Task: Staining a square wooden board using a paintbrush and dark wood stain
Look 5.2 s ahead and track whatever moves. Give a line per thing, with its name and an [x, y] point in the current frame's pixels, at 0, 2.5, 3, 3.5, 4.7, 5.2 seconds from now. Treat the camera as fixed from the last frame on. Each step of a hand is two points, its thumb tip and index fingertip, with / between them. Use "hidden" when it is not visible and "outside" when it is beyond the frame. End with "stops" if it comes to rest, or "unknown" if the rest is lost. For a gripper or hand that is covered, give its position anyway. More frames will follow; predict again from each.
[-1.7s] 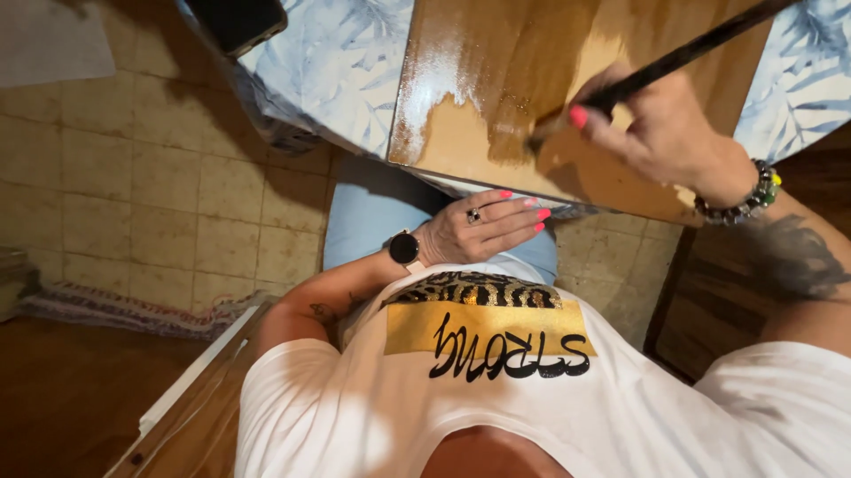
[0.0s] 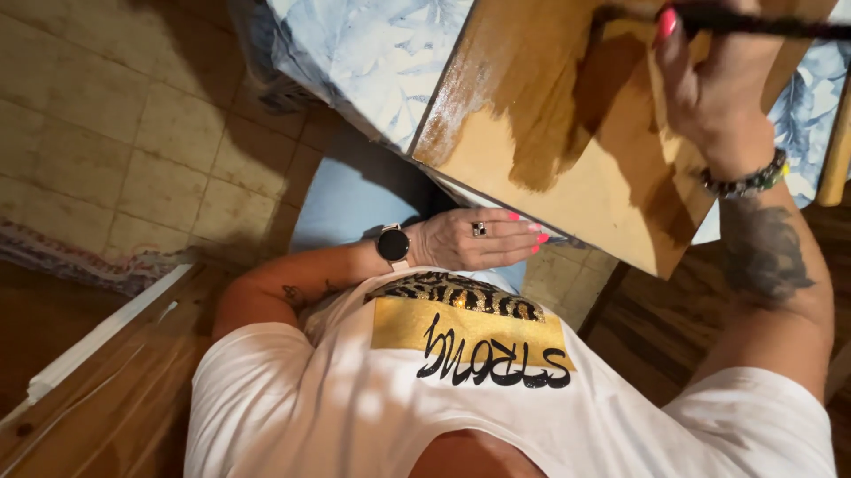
black-handled paintbrush: hidden hidden hidden hidden [625, 221] [584, 178]
left hand: [514, 249]/[542, 245] [410, 64]/outside [426, 59]/outside [428, 83]/[430, 3] [411, 91]/[402, 21] [420, 102]/[406, 34]

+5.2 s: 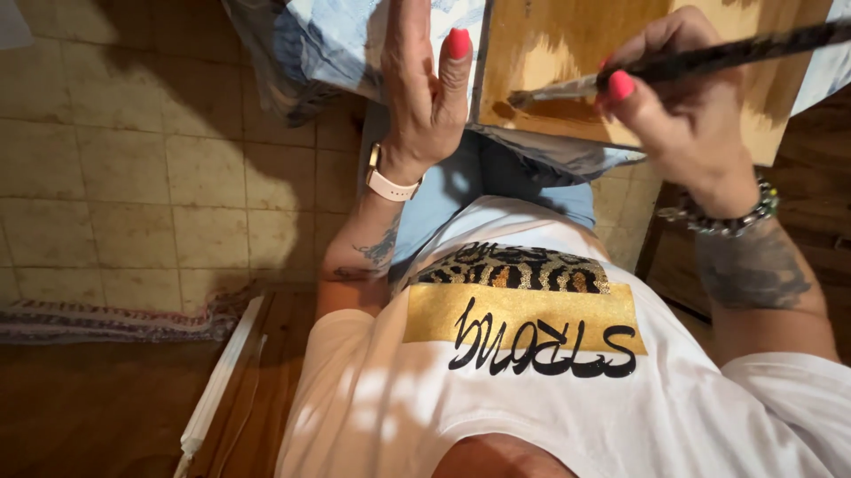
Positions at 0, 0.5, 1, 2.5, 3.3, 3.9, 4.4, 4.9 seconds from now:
black-handled paintbrush: [678, 64] [672, 78] [686, 78] [754, 109] [742, 129] [768, 64] [767, 48] [770, 22]
left hand: [459, 44]/outside [457, 45]/outside [459, 46]/outside [462, 41]/outside [465, 43]/outside [477, 26]/outside [474, 25]/outside [484, 28]/outside
right hand: [612, 73]/[625, 57] [595, 97]/[602, 90] [612, 99]/[614, 87] [707, 114]/[717, 104] [688, 127]/[696, 118] [708, 78]/[711, 72] [707, 66]/[707, 58] [702, 53]/[707, 44]

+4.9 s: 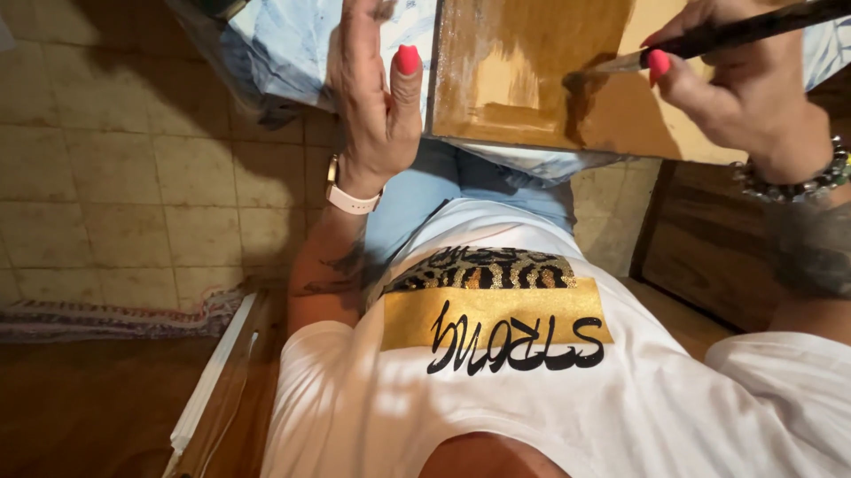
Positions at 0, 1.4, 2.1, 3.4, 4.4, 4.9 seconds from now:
black-handled paintbrush: [711, 39] [622, 200] [632, 167] [628, 116] [567, 35] [593, 7]
right hand: [645, 70]/[653, 59] [576, 192]/[584, 175] [562, 166]/[597, 176] [568, 126]/[572, 122] [512, 71]/[517, 63] [516, 57]/[528, 48]

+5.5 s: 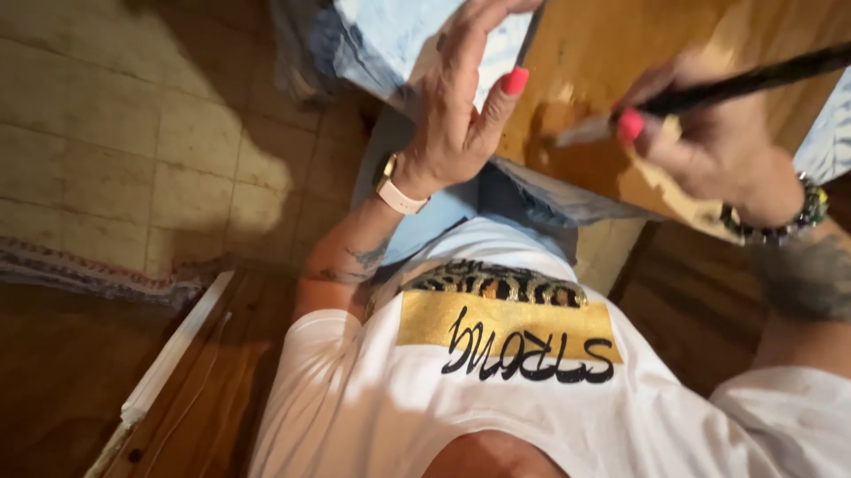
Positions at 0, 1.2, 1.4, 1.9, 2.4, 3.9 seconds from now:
black-handled paintbrush: [698, 96] [721, 92] [675, 195] [698, 157] [693, 116] [725, 81]
left hand: [514, 77]/[521, 0] [517, 77]/outside [517, 70]/outside [516, 71]/outside [513, 74]/outside [522, 75]/outside
right hand: [624, 110]/[631, 102] [642, 95]/[653, 91] [611, 165]/[624, 185] [606, 155]/[616, 147] [607, 135]/[615, 133] [638, 75]/[642, 75]

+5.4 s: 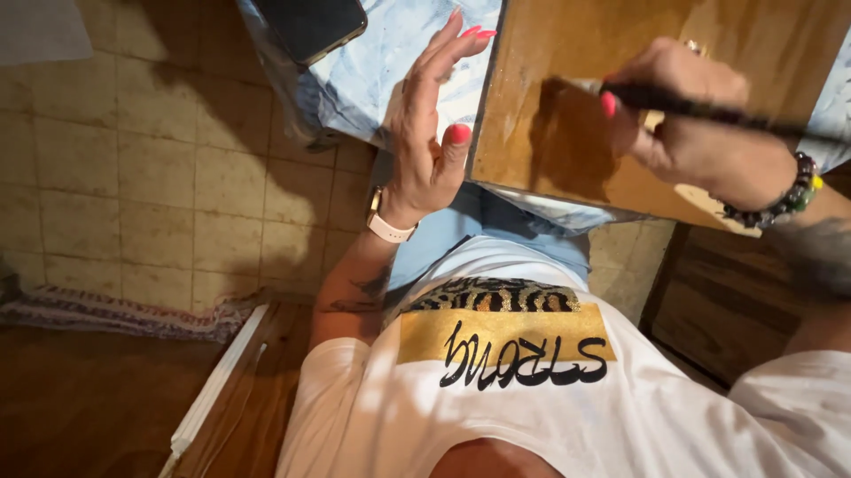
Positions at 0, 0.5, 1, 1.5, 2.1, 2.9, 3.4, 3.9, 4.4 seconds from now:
black-handled paintbrush: [691, 109] [695, 110] [661, 158] [635, 187] [651, 204] [701, 76] [656, 85] [689, 82] [667, 95]
left hand: [460, 133]/[474, 43] [462, 126]/[471, 39] [456, 122]/[469, 37] [455, 120]/[471, 35] [467, 115]/[476, 37] [496, 124]/[496, 45] [499, 112]/[499, 43] [489, 108]/[489, 42] [490, 107]/[491, 40]
right hand: [597, 111]/[610, 114] [609, 107]/[614, 115] [583, 126]/[609, 159] [586, 172]/[600, 177] [592, 179]/[601, 176] [625, 115]/[623, 107] [625, 127]/[616, 138] [655, 104]/[647, 119] [630, 130]/[624, 129]

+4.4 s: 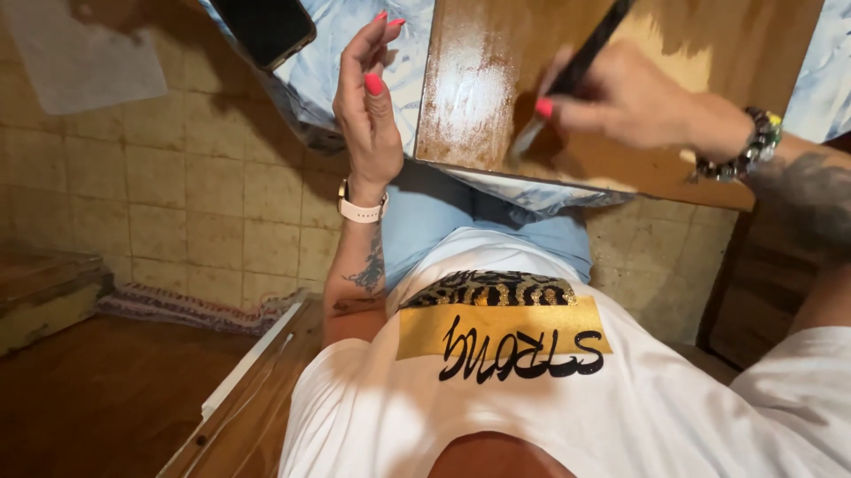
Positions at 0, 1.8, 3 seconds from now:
black-handled paintbrush: [582, 61] hidden [627, 48]
left hand: [373, 78]/[382, 23] [357, 88]/[370, 25] [365, 75]/[376, 20]

